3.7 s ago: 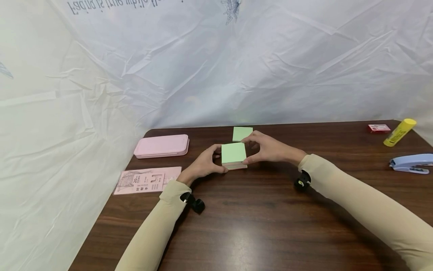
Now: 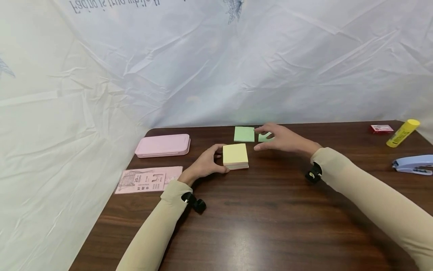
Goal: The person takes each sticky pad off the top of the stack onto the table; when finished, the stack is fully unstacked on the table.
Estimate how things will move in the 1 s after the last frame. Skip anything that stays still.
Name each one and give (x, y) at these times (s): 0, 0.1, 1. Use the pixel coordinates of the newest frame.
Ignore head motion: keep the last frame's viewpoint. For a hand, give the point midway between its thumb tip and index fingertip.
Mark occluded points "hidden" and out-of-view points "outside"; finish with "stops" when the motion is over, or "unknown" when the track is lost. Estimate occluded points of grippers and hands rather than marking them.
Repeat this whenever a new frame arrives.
right hand: (257, 140) (254, 143) (245, 153)

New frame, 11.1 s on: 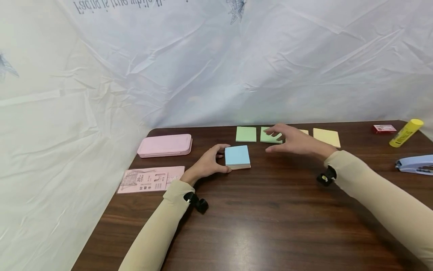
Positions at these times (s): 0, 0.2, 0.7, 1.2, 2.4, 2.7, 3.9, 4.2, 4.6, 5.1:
blue sticky pad: (237, 155) (237, 155) (237, 155) (237, 155) (267, 152) (267, 154) (263, 157) stops
right hand: (269, 141) (258, 148) (247, 155) (248, 154) (279, 150) (279, 152) (264, 154) (253, 155) (246, 158) (247, 155)

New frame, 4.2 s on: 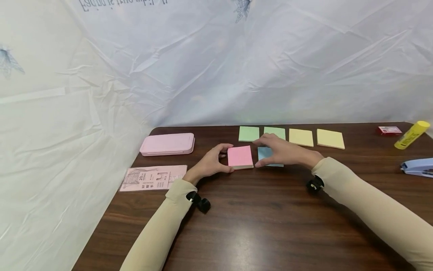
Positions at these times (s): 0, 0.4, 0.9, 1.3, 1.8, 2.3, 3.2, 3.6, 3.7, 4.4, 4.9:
pink sticky pad: (239, 156) (239, 156) (240, 155) (244, 155) (252, 152) (265, 147) (299, 152) (301, 156) (302, 157) (302, 163) (302, 163)
right hand: (256, 155) (249, 158) (250, 155) (254, 155) (263, 152) (277, 148) (313, 153) (315, 157) (315, 158) (304, 152) (268, 151)

